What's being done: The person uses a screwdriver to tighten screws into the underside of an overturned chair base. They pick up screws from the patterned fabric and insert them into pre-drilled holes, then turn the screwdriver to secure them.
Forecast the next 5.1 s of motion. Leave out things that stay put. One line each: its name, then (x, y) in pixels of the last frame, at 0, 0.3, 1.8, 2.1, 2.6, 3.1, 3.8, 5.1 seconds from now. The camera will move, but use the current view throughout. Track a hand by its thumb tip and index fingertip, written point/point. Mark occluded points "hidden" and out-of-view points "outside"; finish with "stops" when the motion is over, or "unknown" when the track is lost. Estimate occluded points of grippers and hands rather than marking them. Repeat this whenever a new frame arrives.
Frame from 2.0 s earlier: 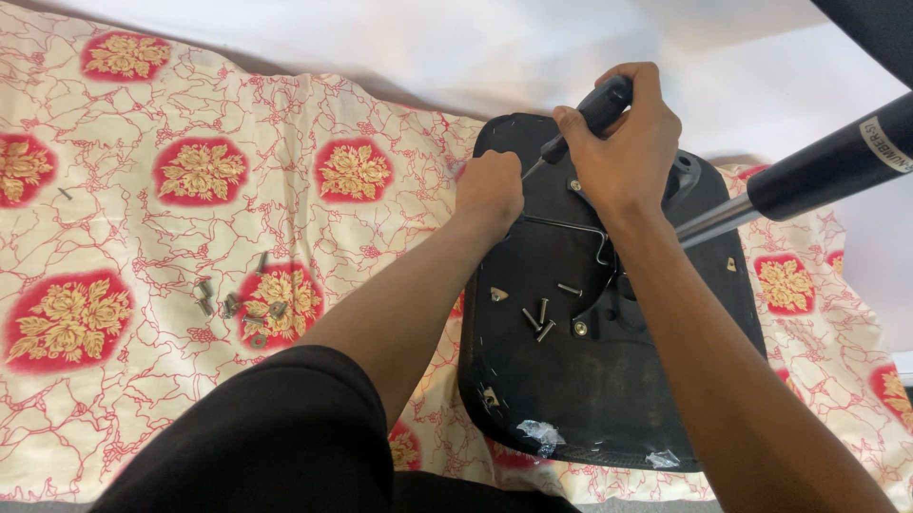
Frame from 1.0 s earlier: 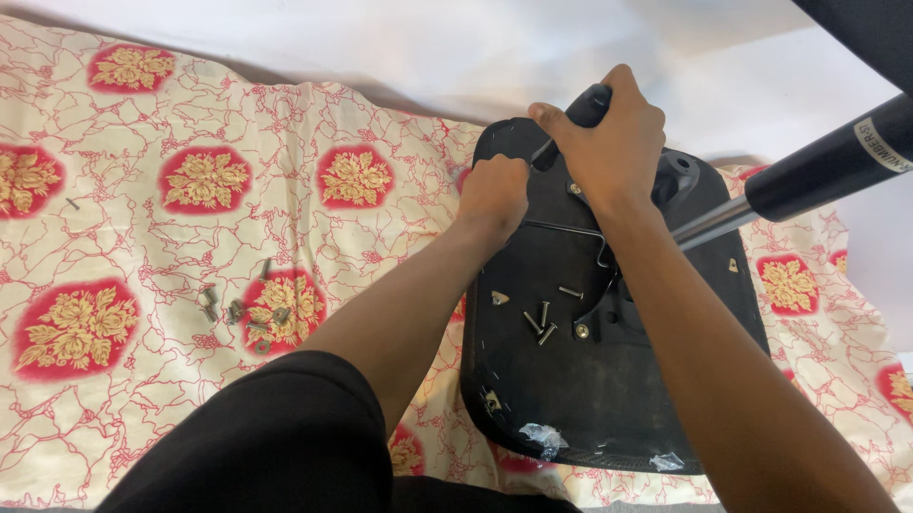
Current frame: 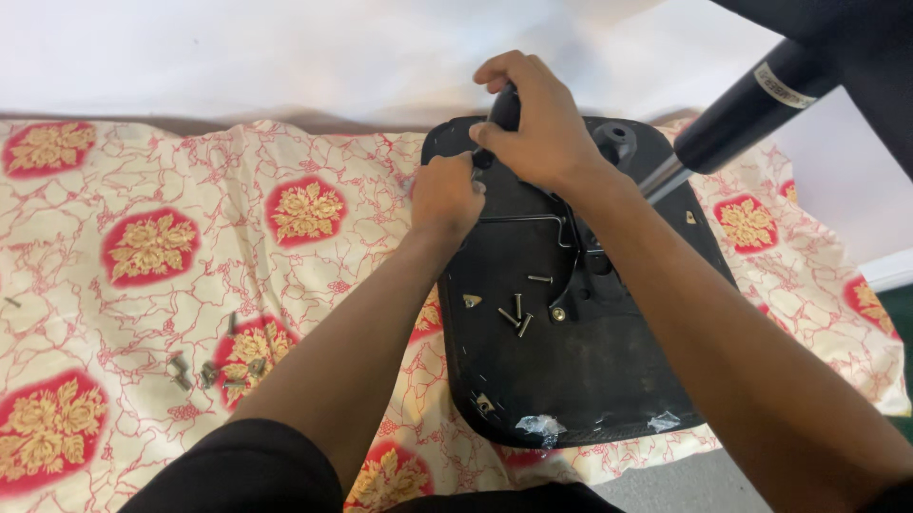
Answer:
left hand: (476, 184)/(471, 168) (480, 185)/(472, 171) (499, 158)/(473, 133) (494, 155)/(472, 153) (494, 153)/(478, 150) (494, 166)/(477, 145) (489, 167)/(482, 145) (496, 162)/(463, 150)
right hand: (476, 127)/(486, 81) (487, 145)/(490, 104) (468, 130)/(486, 91) (457, 123)/(509, 113) (472, 120)/(474, 84) (465, 120)/(472, 85) (486, 138)/(480, 89) (471, 131)/(510, 100)

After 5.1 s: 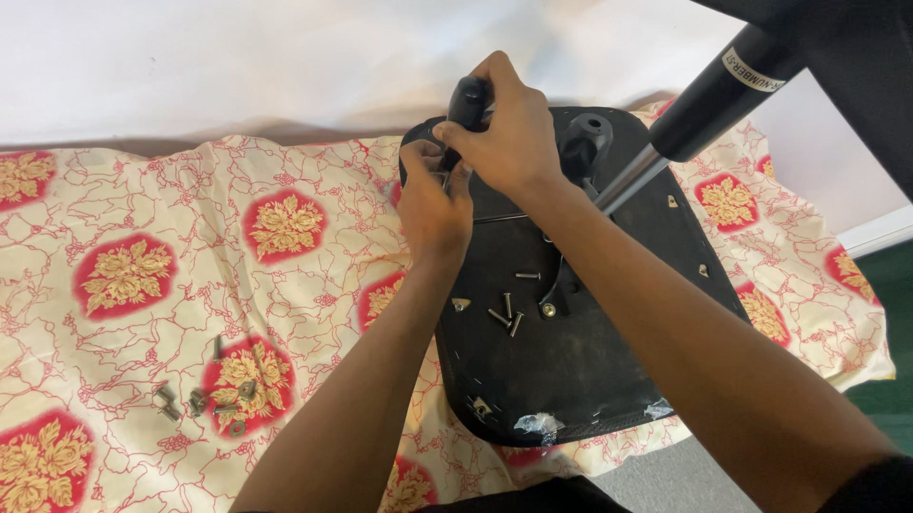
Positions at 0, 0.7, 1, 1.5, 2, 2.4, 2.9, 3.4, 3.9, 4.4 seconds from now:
left hand: (469, 158)/(434, 149) (460, 158)/(450, 138) (467, 161)/(446, 145) (458, 166)/(454, 142) (467, 167)/(451, 150) (456, 162)/(450, 141) (469, 168)/(449, 154) (455, 172)/(449, 142) (467, 166)/(448, 147) (458, 170)/(447, 140)
right hand: (439, 129)/(476, 93) (458, 133)/(450, 76) (440, 127)/(464, 86) (457, 123)/(457, 57) (434, 125)/(472, 95) (450, 134)/(450, 75) (429, 132)/(484, 104) (447, 139)/(454, 97) (441, 128)/(486, 112) (455, 141)/(468, 109)

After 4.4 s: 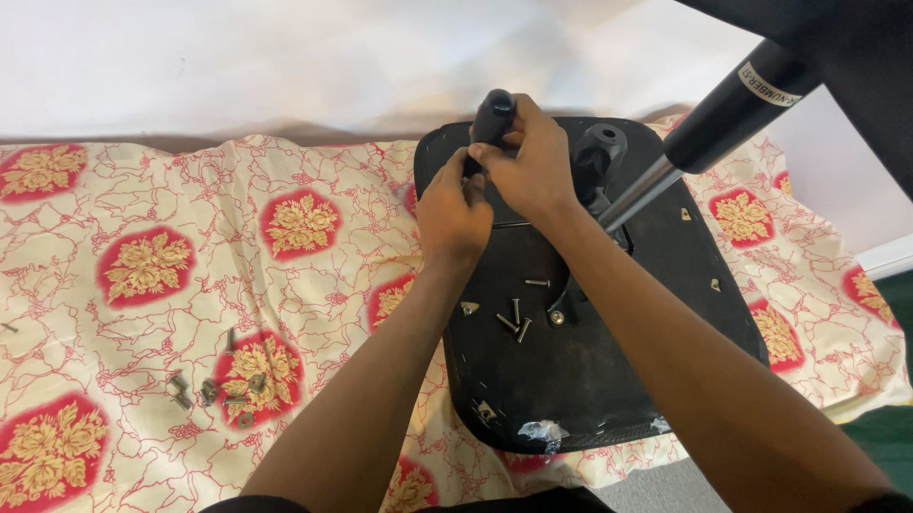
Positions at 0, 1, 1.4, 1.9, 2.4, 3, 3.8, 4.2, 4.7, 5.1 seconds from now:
black-handled screwdriver: (486, 130) (479, 128) (476, 131) (479, 136) (494, 149) (478, 142) (462, 137) (473, 139) (466, 135) (464, 134)
left hand: (475, 177)/(465, 148) (473, 169)/(463, 148) (474, 179)/(458, 161) (473, 179)/(463, 170) (483, 186)/(471, 176) (472, 188)/(469, 164) (460, 180)/(452, 169) (470, 180)/(454, 155) (458, 184)/(453, 164) (468, 179)/(450, 164)
right hand: (473, 149)/(487, 118) (461, 137)/(473, 98) (440, 135)/(493, 109) (457, 142)/(485, 106) (472, 158)/(508, 126) (476, 155)/(475, 93) (433, 140)/(470, 115) (456, 149)/(465, 108) (449, 148)/(468, 103) (437, 150)/(482, 112)

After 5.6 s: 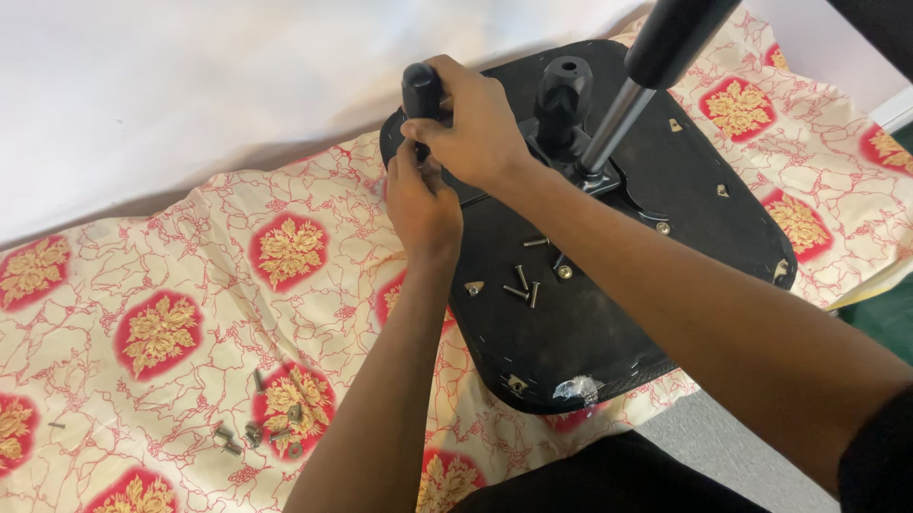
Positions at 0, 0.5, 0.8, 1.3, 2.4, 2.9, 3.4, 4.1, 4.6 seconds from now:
right hand: (401, 127)/(415, 81) (420, 131)/(424, 59) (417, 121)/(432, 62) (419, 130)/(424, 82) (411, 141)/(440, 107) (425, 142)/(417, 103) (404, 150)/(438, 113) (417, 144)/(429, 112) (421, 139)/(415, 106)

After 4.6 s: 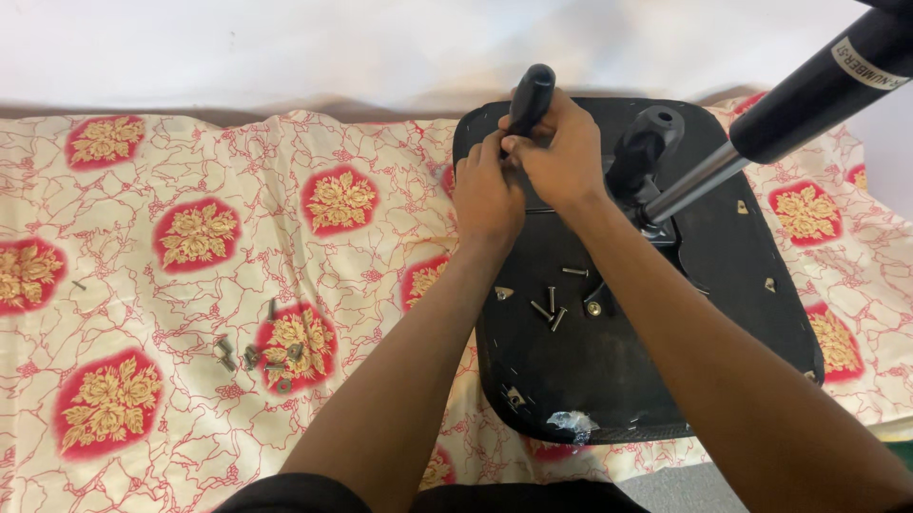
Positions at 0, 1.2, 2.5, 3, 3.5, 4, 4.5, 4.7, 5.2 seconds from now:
right hand: (508, 142)/(515, 110) (513, 143)/(530, 112) (496, 131)/(537, 94) (508, 125)/(522, 63) (485, 122)/(518, 74) (498, 132)/(518, 69) (492, 121)/(544, 113) (500, 132)/(521, 75) (494, 124)/(549, 107)

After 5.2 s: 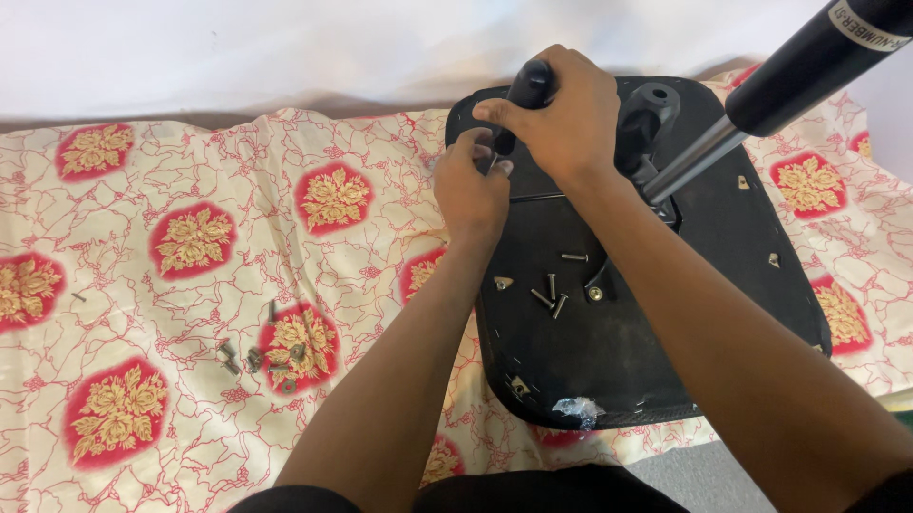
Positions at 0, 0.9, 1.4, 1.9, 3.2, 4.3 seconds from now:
black-handled screwdriver: (521, 103) (512, 105) (507, 107) (498, 111) (506, 110) (511, 118)
right hand: (478, 112)/(534, 92) (471, 116)/(513, 90) (498, 128)/(504, 82) (473, 133)/(522, 99) (495, 136)/(510, 94) (473, 133)/(524, 74)

